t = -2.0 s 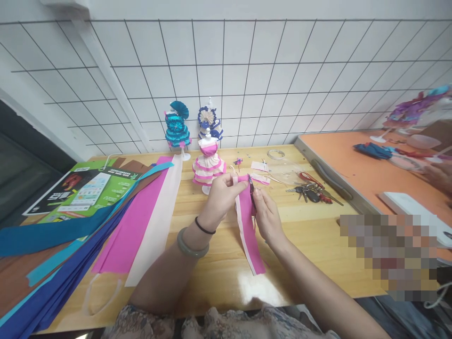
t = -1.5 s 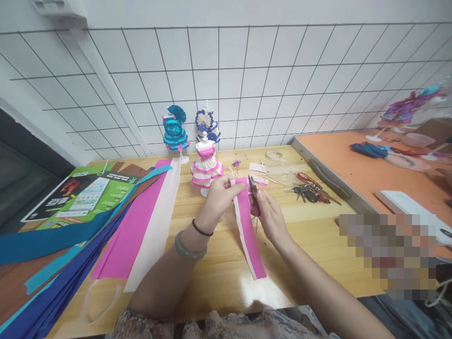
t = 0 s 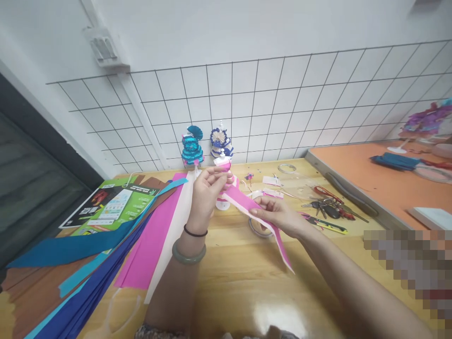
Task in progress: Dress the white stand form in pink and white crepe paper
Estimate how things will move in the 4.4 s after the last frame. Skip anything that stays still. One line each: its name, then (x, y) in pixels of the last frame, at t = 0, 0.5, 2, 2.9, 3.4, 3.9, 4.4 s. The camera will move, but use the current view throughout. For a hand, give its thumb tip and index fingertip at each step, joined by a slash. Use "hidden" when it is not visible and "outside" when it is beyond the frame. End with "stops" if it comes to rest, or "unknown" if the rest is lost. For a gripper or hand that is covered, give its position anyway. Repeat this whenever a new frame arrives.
pink and white crepe paper strip: (256, 210) (259, 211) (260, 197) (243, 212) (259, 200) (254, 200) (240, 213)
white dress form with pink ruffled dress: (223, 179) (224, 182) (227, 194) (223, 193) (228, 193) stops
left hand: (228, 176)/(223, 170) (229, 178)/(221, 163) (233, 188)/(229, 167) (225, 180)/(220, 162) (216, 173)/(221, 170) (223, 172)/(221, 171) (222, 172)/(224, 171)
right hand: (252, 211)/(251, 212) (256, 210)/(259, 216) (254, 196)/(253, 197) (239, 214)/(238, 215) (253, 196)/(249, 200) (250, 197)/(254, 202) (238, 214)/(237, 215)

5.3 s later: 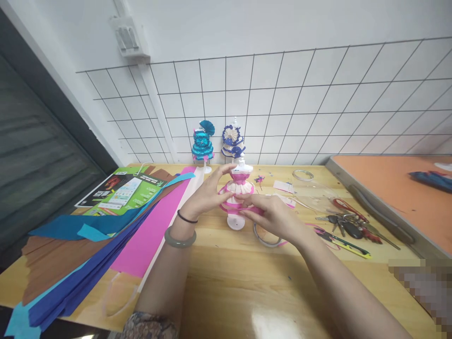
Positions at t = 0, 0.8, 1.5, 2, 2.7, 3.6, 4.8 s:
pink and white crepe paper strip: (245, 205) (252, 200) stops
white dress form with pink ruffled dress: (239, 192) (244, 194) (246, 194) stops
left hand: (237, 193)/(238, 166) (242, 190)/(245, 170) (247, 191)/(248, 172) (248, 191)/(248, 172) (249, 190)/(248, 172) (246, 189)/(248, 173) (249, 191)/(250, 174)
right hand: (243, 214)/(236, 208) (254, 194)/(256, 200) (255, 192)/(260, 199) (254, 192)/(255, 196) (255, 192)/(254, 195) (256, 191)/(252, 194) (260, 194)/(258, 195)

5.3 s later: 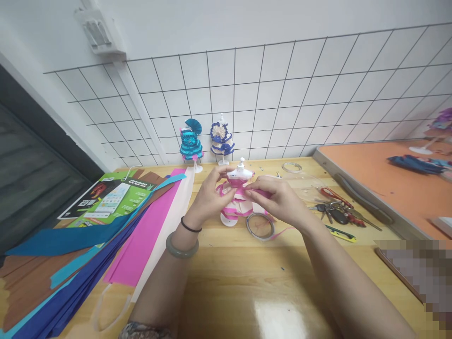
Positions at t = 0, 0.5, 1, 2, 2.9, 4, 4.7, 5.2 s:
left hand: (237, 189)/(236, 170) (238, 191)/(237, 171) (237, 192)/(237, 170) (236, 187)/(234, 170) (232, 183)/(222, 158) (229, 184)/(226, 166) (236, 188)/(232, 168) (235, 187)/(234, 168)
right hand: (249, 193)/(242, 192) (249, 195)/(241, 194) (246, 190)/(246, 191) (244, 188)/(242, 188) (242, 194)/(239, 188) (240, 198)/(236, 198) (243, 188)/(242, 187) (244, 187)/(242, 189)

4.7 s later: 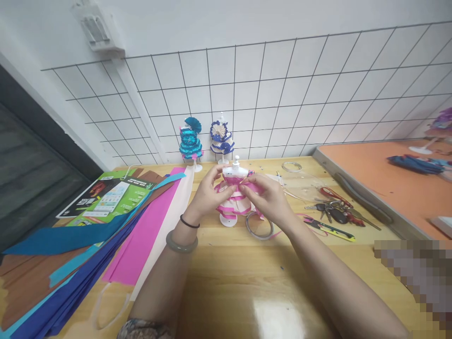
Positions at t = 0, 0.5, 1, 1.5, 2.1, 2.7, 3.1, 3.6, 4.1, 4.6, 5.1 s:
left hand: (236, 187)/(231, 167) (235, 186)/(234, 167) (236, 187)/(233, 169) (236, 188)/(233, 167) (236, 188)/(234, 170) (237, 189)/(235, 171) (237, 189)/(235, 172) (237, 188)/(235, 170) (241, 195)/(237, 170) (239, 191)/(237, 170) (240, 191)/(237, 171)
right hand: (243, 187)/(241, 186) (243, 186)/(241, 188) (246, 188)/(245, 189) (243, 193)/(240, 195) (240, 196)/(240, 196) (243, 194)/(238, 194) (242, 190)/(243, 190) (242, 200)/(244, 201) (244, 199)/(239, 195) (245, 195)/(242, 194) (246, 195)/(244, 194)

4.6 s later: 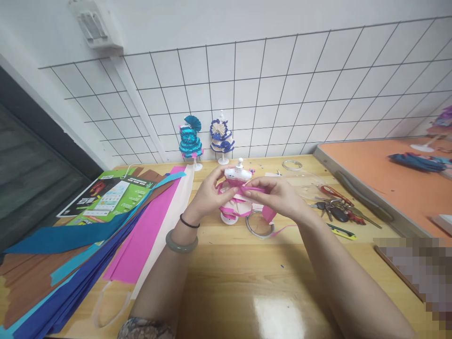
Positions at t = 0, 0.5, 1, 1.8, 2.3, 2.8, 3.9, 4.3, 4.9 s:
left hand: (239, 189)/(237, 169) (240, 190)/(237, 170) (242, 191)/(241, 170) (245, 190)/(238, 163) (241, 188)/(236, 172) (240, 190)/(238, 173) (240, 186)/(232, 160) stops

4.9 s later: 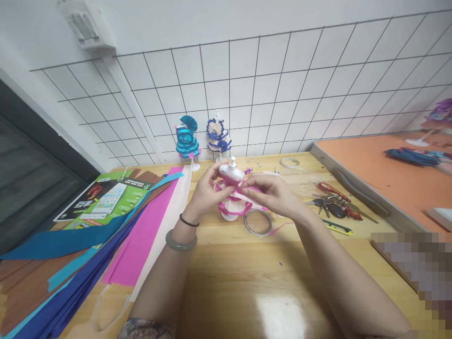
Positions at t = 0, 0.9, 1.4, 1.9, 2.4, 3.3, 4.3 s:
pink and white crepe paper strip: (240, 194) (239, 193) (238, 188) (233, 188) (232, 187) (234, 193) (242, 195)
white dress form with pink ruffled dress: (231, 189) (234, 191) (230, 190) (228, 190) (227, 190) (233, 192) (241, 191)
left hand: (236, 188)/(229, 162) (238, 190)/(232, 167) (234, 187)/(227, 168) (231, 186)/(222, 158) (229, 184)/(221, 156) (234, 189)/(229, 163) (240, 187)/(232, 167)
right hand: (244, 191)/(240, 192) (243, 187)/(244, 189) (244, 186)/(245, 183) (237, 195)/(231, 195) (237, 198)/(233, 200) (240, 190)/(241, 189) (249, 187)/(245, 169)

